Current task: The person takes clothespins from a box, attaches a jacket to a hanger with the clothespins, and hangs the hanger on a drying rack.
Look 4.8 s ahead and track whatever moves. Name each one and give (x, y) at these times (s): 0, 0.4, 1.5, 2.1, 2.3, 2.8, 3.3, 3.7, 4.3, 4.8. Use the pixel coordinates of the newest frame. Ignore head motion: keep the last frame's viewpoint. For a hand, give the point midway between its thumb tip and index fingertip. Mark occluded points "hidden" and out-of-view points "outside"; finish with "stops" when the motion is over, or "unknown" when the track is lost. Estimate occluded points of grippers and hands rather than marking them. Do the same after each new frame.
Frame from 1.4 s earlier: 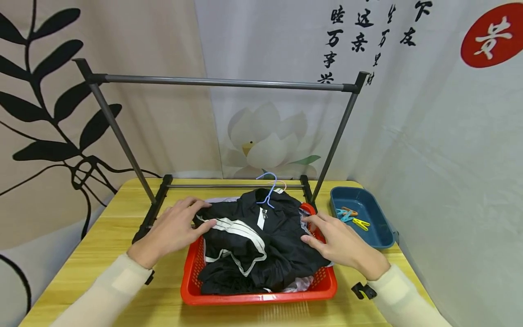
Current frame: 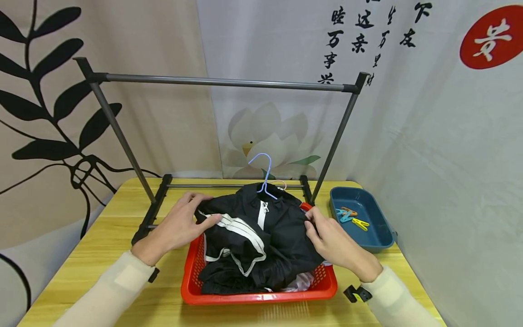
black jacket with white zipper: (261, 238) (261, 235) (258, 227) (259, 225) (260, 224) (259, 222) (255, 220) (252, 217) (250, 211) (251, 210)
light blue hanger: (265, 186) (266, 178) (274, 167) (271, 166) (271, 163) (267, 158) (266, 152) (263, 146) (260, 135) (265, 134)
left hand: (212, 207) (223, 206) (209, 226) (206, 181) (210, 180) (206, 180) (199, 178) (195, 173) (191, 162) (196, 170)
right hand: (301, 225) (302, 218) (310, 206) (312, 205) (313, 202) (309, 196) (306, 187) (303, 178) (309, 178) (319, 171)

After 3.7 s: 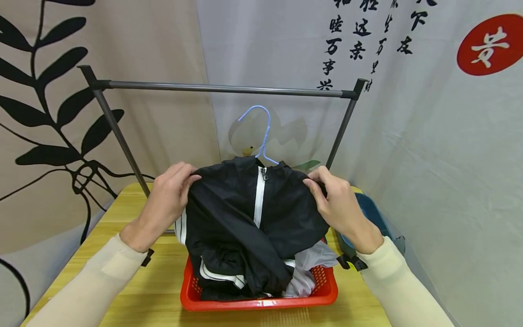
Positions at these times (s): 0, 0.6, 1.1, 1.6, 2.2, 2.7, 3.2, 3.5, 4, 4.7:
black jacket with white zipper: (252, 222) (249, 216) (251, 215) (253, 211) (252, 217) (253, 221) (250, 224) (250, 225) (248, 225) (245, 226)
light blue hanger: (262, 151) (260, 140) (265, 139) (274, 132) (274, 138) (270, 147) (265, 152) (264, 153) (257, 153) (251, 154)
left hand: (195, 178) (191, 167) (196, 175) (193, 208) (193, 182) (205, 181) (197, 189) (196, 191) (191, 194) (186, 194)
right hand: (302, 183) (309, 183) (318, 176) (326, 173) (327, 179) (324, 183) (321, 188) (323, 188) (339, 182) (338, 205)

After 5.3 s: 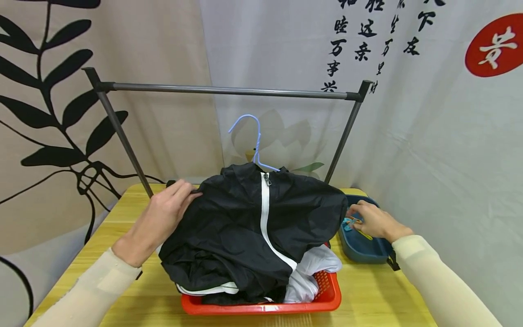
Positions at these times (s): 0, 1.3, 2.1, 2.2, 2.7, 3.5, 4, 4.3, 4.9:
turquoise clothespin: (349, 227) (349, 227) (353, 231) (353, 231) (356, 227) (356, 218) (354, 214) (354, 208) (355, 192)
right hand: (344, 222) (350, 229) (349, 230) (350, 231) (352, 229) (351, 222) (348, 216) (348, 211) (350, 198)

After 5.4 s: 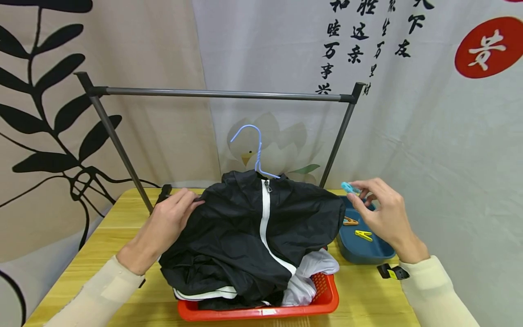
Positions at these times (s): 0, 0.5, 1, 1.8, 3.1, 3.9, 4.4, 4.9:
light blue hanger: (258, 164) (260, 164) (261, 165) (261, 166) (267, 162) (270, 164) (270, 164) (272, 168)
turquoise clothespin: (349, 188) (339, 188) (319, 192) (289, 193) (247, 181) (227, 177) (222, 186) (222, 193)
left hand: (193, 205) (195, 205) (195, 205) (196, 206) (200, 205) (205, 205) stops
right hand: (344, 193) (334, 190) (316, 195) (290, 194) (240, 182) (222, 179) (216, 178) (212, 182)

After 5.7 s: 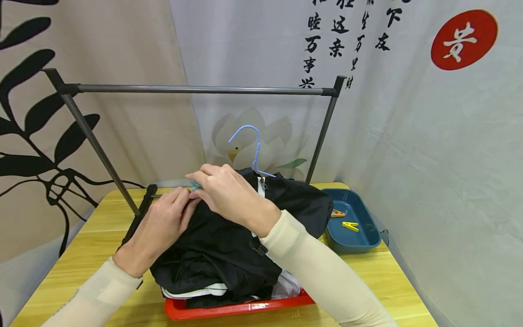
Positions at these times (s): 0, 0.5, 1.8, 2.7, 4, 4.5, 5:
light blue hanger: (256, 163) (251, 163) (241, 162) stops
turquoise clothespin: (195, 186) (196, 191) (186, 192) stops
right hand: (186, 185) (184, 191) (261, 189) (319, 176) (323, 201) (322, 208) (321, 214)

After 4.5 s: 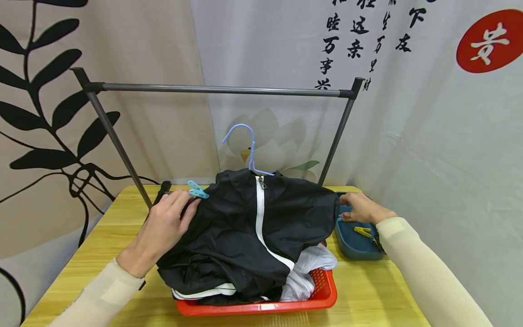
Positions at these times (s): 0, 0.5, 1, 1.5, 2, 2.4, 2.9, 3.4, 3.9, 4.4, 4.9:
light blue clothespin: (340, 219) (340, 219) (341, 219) (341, 220) hidden hidden hidden (344, 206) (346, 202) stops
right hand: (334, 212) (332, 218) (335, 221) (333, 223) (332, 221) (337, 220) (335, 212) (338, 205) (340, 203) stops

